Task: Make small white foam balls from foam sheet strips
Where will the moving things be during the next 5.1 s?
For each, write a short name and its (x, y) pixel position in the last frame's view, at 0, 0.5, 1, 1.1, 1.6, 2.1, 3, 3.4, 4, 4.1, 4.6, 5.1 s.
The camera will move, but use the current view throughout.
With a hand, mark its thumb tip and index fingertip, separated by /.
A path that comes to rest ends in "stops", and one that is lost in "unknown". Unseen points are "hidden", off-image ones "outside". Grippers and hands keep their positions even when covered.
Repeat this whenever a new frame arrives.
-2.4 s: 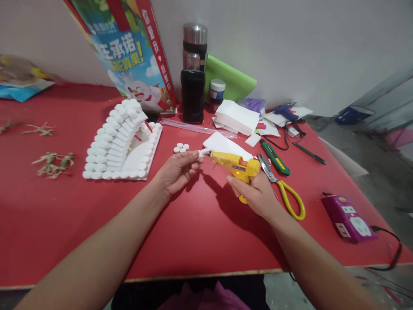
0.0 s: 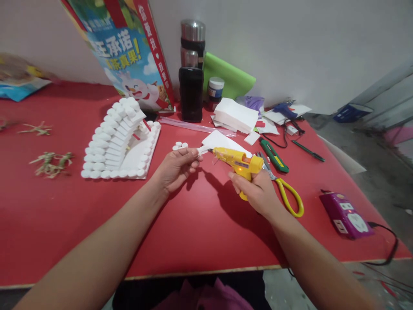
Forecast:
yellow hot glue gun: (241, 163) (242, 161) (321, 167) (315, 171) (310, 171) stops
small white foam strip: (203, 151) (202, 150) (205, 152) (206, 152) (214, 159) (212, 160) (213, 163) (212, 162) (210, 161) (210, 161) (208, 163) (207, 163)
left hand: (203, 151)/(198, 155) (201, 152)/(198, 155) (206, 153)/(202, 157) (207, 155)/(203, 159) (212, 161)/(208, 167) (211, 162)/(209, 165) (215, 163)/(211, 168) (217, 163)/(212, 168) (217, 164)/(209, 166) (217, 164)/(209, 165) (216, 167)/(212, 160) (216, 169)/(210, 163)
right hand: (230, 174)/(241, 190) (231, 172)/(241, 190) (303, 167)/(303, 180) (298, 170)/(300, 182) (317, 182)/(315, 180) (220, 154)/(214, 158) (218, 161)/(215, 163) (218, 162)/(215, 164) (224, 158)/(210, 162) (224, 158)/(209, 162) (222, 161)/(207, 162) (220, 163)/(206, 170)

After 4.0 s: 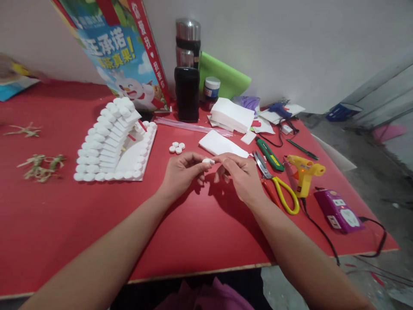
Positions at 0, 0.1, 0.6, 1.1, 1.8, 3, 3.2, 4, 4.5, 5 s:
left hand: (215, 164)/(207, 166) (215, 165)/(207, 166) (213, 167)/(209, 160) (214, 169)/(207, 163) (209, 166)/(208, 159) (203, 170)/(208, 166) (206, 169)/(206, 166) (211, 162)/(203, 158) (213, 167)/(205, 165) (209, 162)/(200, 160)
right hand: (222, 158)/(207, 162) (222, 158)/(207, 163) (220, 161)/(205, 162) (218, 163)/(204, 170) (212, 164)/(202, 167) (203, 168)/(202, 163) (203, 169)/(200, 159) (211, 167)/(208, 161) (216, 170)/(208, 169) (216, 164)/(212, 161)

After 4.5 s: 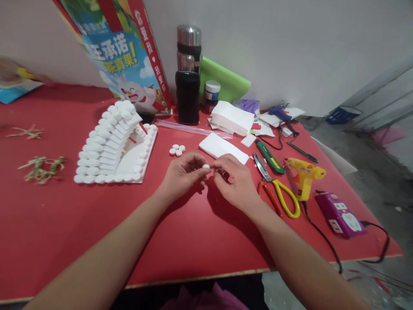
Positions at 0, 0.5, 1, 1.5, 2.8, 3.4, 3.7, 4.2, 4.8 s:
small white foam strip: (206, 167) (202, 162) (205, 162) (200, 157) (198, 154) (198, 155) (206, 162) (208, 162) (209, 164)
left hand: (214, 169)/(205, 167) (210, 165)/(200, 163) (212, 166)/(203, 162) (203, 157)/(199, 158) (200, 154)/(195, 156) (201, 155)/(197, 156) (211, 164)/(205, 161) (212, 163)/(205, 164) (212, 168)/(206, 164)
right hand: (217, 173)/(209, 172) (216, 167)/(213, 163) (219, 158)/(228, 171) (214, 165)/(215, 165) (219, 160)/(222, 169) (217, 159)/(222, 176) (217, 158)/(213, 163) (212, 168)/(214, 165) (212, 170)/(214, 166)

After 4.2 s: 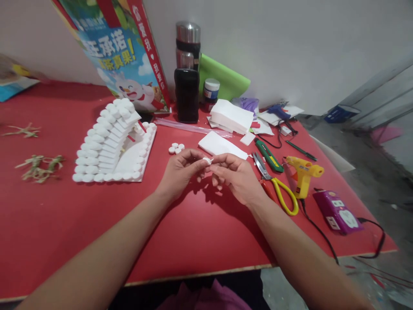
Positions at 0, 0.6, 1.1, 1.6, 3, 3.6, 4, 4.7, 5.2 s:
small white foam strip: (207, 160) (208, 162) (207, 164) (209, 166) (201, 157) (200, 156) (198, 153) (206, 159) (206, 160)
scissors with red and yellow handles: (270, 181) (270, 181) (270, 181) (270, 181) (267, 179) (268, 181) (243, 173) (225, 173) (225, 174)
left hand: (211, 161)/(205, 162) (211, 166)/(205, 162) (212, 166)/(207, 164) (214, 170)/(208, 162) (206, 161)/(203, 155) (199, 156)/(198, 152) (198, 154)/(197, 152) (205, 164)/(203, 157) (205, 165)/(204, 159)
right hand: (211, 166)/(213, 163) (211, 168)/(213, 164) (215, 169)/(210, 168) (222, 156)/(224, 162) (259, 179)/(266, 174) (274, 196)/(272, 177) (225, 183)/(236, 164) (212, 185)/(218, 161) (213, 185)/(218, 162)

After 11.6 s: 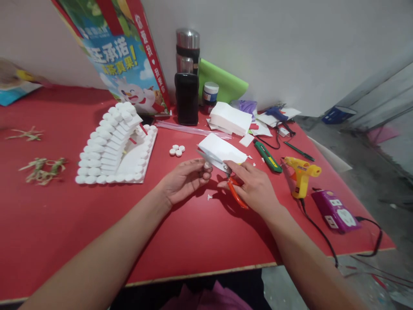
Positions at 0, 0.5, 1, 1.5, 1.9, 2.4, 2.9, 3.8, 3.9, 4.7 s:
small white foam strip: (207, 164) (209, 165) (209, 165) (208, 165) (210, 167) (208, 163) (206, 160) stops
scissors with red and yellow handles: (230, 175) (267, 182) (267, 178) (267, 178) (267, 178) (265, 180) (267, 182) (228, 177) stops
left hand: (208, 164)/(207, 165) (208, 171)/(207, 164) (213, 168)/(212, 162) (212, 169)/(212, 161) (212, 169)/(213, 166) (212, 164)/(209, 162) (207, 163)/(204, 159) stops
right hand: (223, 179)/(225, 162) (262, 184)/(270, 181) (248, 170)/(248, 168) (208, 170)/(211, 167) (213, 165)/(212, 169) (264, 187)/(265, 178) (265, 188)/(269, 179) (216, 193)/(225, 171) (214, 190)/(224, 170) (217, 186)/(224, 170)

